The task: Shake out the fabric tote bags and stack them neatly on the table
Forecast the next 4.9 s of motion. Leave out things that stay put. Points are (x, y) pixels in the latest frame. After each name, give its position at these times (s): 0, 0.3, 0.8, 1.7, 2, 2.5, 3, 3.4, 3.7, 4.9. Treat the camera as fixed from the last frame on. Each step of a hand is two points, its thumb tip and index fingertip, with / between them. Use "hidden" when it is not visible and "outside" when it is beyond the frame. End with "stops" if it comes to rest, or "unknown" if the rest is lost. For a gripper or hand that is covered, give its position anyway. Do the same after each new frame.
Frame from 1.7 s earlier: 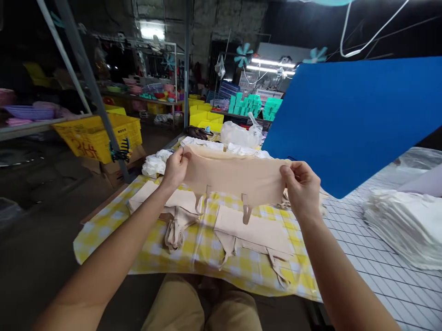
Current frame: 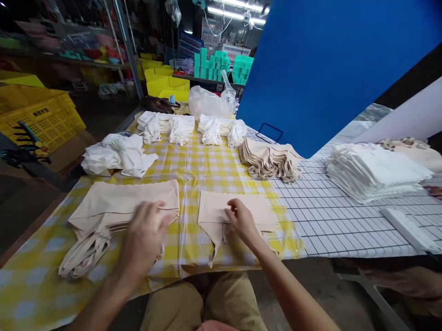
beige strapped fabric piece: (235, 212) (235, 212) (241, 214) (243, 218) (240, 215) (237, 213) (243, 216) (241, 215) (242, 216) (234, 213)
left hand: (168, 215)/(168, 206) (226, 253)/(223, 247) (234, 234)/(228, 246) (220, 211)/(214, 215) (215, 200)/(216, 201) (209, 197)/(212, 197) (216, 217)/(218, 220) (218, 244)/(219, 246) (219, 255)/(222, 261) (214, 203)/(209, 204)
right hand: (228, 209)/(227, 206) (263, 238)/(263, 236) (272, 228)/(271, 231) (278, 219)/(277, 222) (271, 211)/(268, 214) (265, 206)/(261, 207) (278, 218)/(275, 217) (280, 239)/(277, 237) (280, 242)/(275, 241) (262, 204)/(266, 205)

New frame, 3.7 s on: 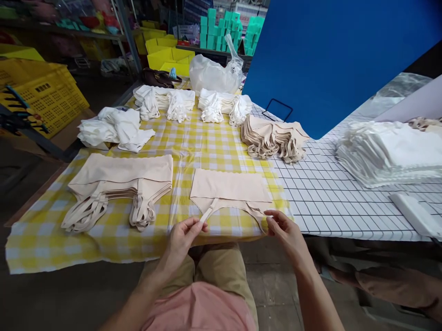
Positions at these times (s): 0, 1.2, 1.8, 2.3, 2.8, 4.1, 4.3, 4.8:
beige strapped fabric piece: (231, 189) (228, 189) (241, 154) (229, 210) (242, 202) (243, 160) (242, 140) (182, 116)
left hand: (203, 222)/(207, 228) (207, 178)/(201, 178) (202, 146)/(202, 152) (185, 223)/(202, 218) (193, 177)/(195, 176) (202, 135)/(199, 144) unknown
right hand: (267, 215)/(263, 215) (257, 182)/(261, 183) (284, 156)/(282, 159) (278, 231)/(265, 224) (325, 199)/(314, 205) (303, 149)/(296, 155) (321, 120)/(311, 130) (263, 78)/(262, 101)

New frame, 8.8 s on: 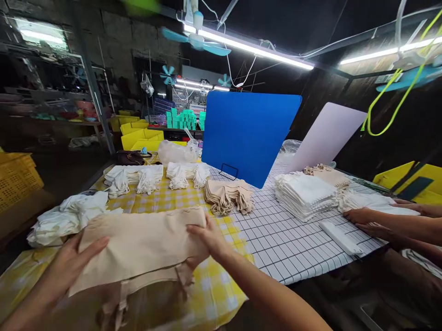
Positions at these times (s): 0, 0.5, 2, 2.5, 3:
beige strapped fabric piece: (142, 246) (232, 219) (236, 171) (228, 180) hidden
stack of beige fabric pieces: (144, 257) (235, 225) (235, 177) (230, 184) (232, 180)
left hand: (114, 230)/(108, 223) (209, 206)/(202, 202) (219, 168)/(219, 168) (214, 180)/(211, 180) (231, 175)/(230, 172)
right hand: (188, 228)/(192, 216) (264, 210)/(262, 211) (251, 167)/(252, 170) (241, 180)/(242, 181) (237, 171)/(235, 174)

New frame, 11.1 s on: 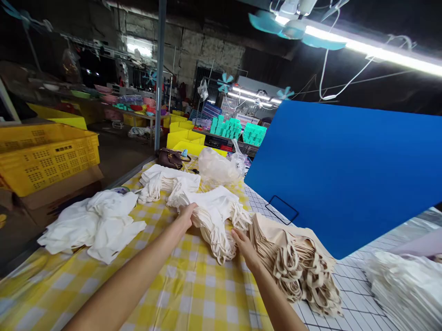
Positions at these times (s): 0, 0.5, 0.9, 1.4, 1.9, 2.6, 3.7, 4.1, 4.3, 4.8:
stack of white fabric pieces: (211, 211) (149, 278) (144, 286) outside hidden outside outside outside stops
left hand: (197, 202)/(196, 202) (101, 295)/(106, 285) (90, 303)/(96, 293) outside/(67, 325) outside outside/(155, 317) (157, 330)/(158, 300) (150, 330)/(159, 318) (149, 321)/(152, 315) outside
right hand: (231, 230)/(230, 230) (207, 211)/(208, 216) (174, 227)/(179, 226) (198, 267)/(197, 261) outside outside outside outside outside outside

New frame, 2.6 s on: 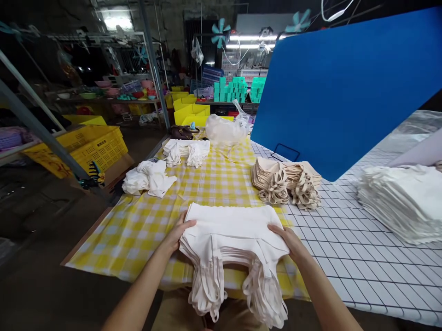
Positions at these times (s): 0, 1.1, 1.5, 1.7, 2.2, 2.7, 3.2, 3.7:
left hand: (198, 221)/(195, 210) (197, 214)/(195, 205) (194, 212)/(197, 210) (192, 209)/(193, 209) (219, 246)/(218, 235) (216, 238)/(214, 238) (218, 234)/(218, 234) (210, 226)/(214, 229)
right hand: (267, 225)/(267, 229) (269, 219)/(271, 218) (272, 219)/(271, 220) (274, 220)/(274, 219) (255, 247)/(255, 241) (259, 242)/(252, 237) (256, 230)/(253, 234) (256, 223)/(255, 229)

